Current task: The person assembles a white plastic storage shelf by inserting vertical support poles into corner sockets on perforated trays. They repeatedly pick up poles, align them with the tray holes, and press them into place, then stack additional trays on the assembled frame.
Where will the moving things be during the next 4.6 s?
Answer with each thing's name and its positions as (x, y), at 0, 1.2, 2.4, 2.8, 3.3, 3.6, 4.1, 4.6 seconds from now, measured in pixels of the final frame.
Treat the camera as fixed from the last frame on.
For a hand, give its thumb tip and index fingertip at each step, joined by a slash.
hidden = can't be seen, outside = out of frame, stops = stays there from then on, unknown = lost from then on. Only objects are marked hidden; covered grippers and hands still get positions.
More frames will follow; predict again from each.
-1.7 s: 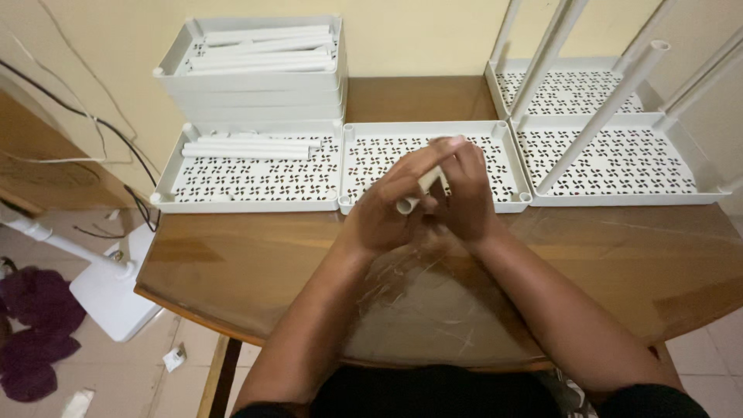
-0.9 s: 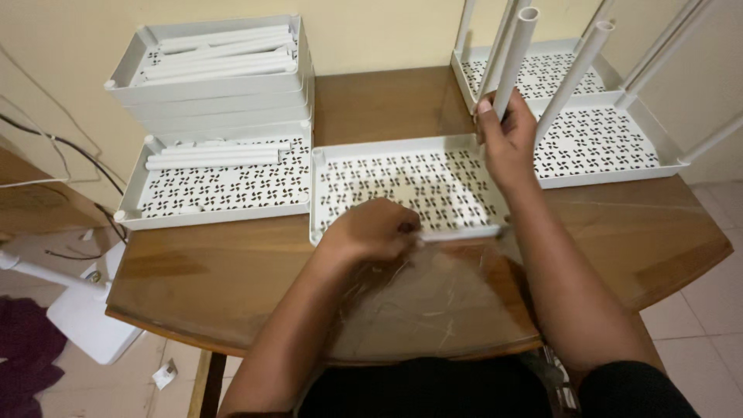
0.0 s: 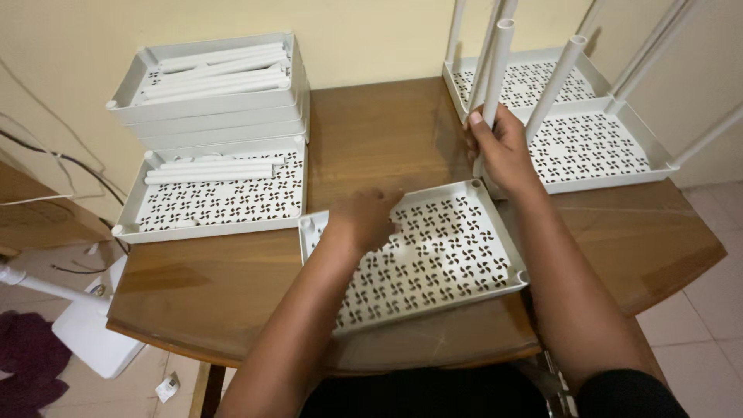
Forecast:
white perforated plastic tray: (411, 255) (396, 278) stops
white plastic support pole: (489, 114) (463, 124) stops
left hand: (398, 226)/(399, 190) (444, 224)/(437, 180) (433, 220)/(437, 180) stops
right hand: (473, 116)/(469, 125) (445, 124)/(451, 142) (441, 124)/(451, 148) (447, 96)/(453, 128) (443, 98)/(456, 132) (444, 100)/(461, 132) (446, 100)/(460, 132) (447, 103)/(454, 132)

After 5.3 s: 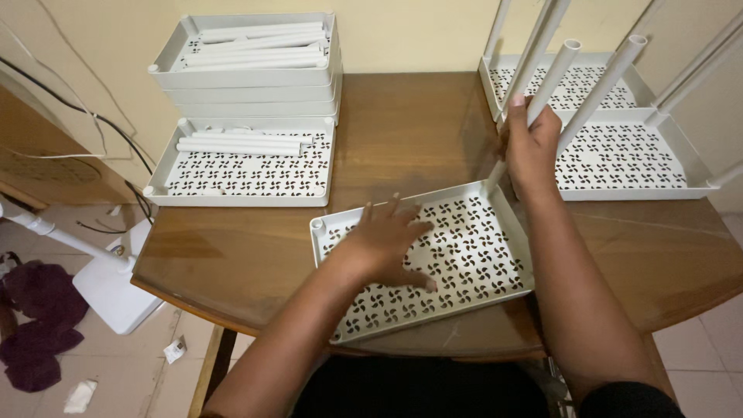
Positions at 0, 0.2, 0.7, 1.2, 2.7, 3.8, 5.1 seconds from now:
white perforated plastic tray: (423, 260) (424, 246) (428, 234) (416, 196) (423, 174) (446, 236) (445, 238)
white plastic support pole: (527, 121) (536, 126) (547, 119) (552, 109) stops
white plastic support pole: (238, 149) (238, 149) (238, 149) (238, 149) (328, 140) (294, 148) (345, 137)
left hand: (428, 291)/(430, 227) (434, 329)/(452, 262) (431, 305)/(463, 284) (418, 251)/(434, 228) (373, 152)/(384, 150) (278, 137)/(286, 110) (344, 140)/(361, 140)
right hand: (517, 96)/(511, 119) (529, 93)/(523, 115) (530, 116)/(592, 69) (458, 143)/(450, 130) (389, 197)/(396, 171) (392, 268)/(403, 240) (383, 249)/(398, 233)

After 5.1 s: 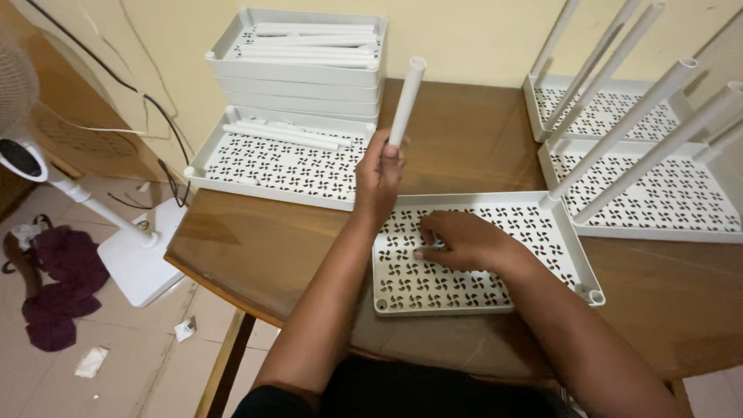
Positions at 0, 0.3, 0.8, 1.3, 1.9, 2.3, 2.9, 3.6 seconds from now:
left hand: (393, 145)/(407, 146) (389, 148)/(398, 153) (398, 144)/(389, 174) (400, 145)/(399, 164) (400, 124)/(392, 160) (401, 133)/(396, 153) (406, 117)/(396, 152) (406, 127)/(394, 150)

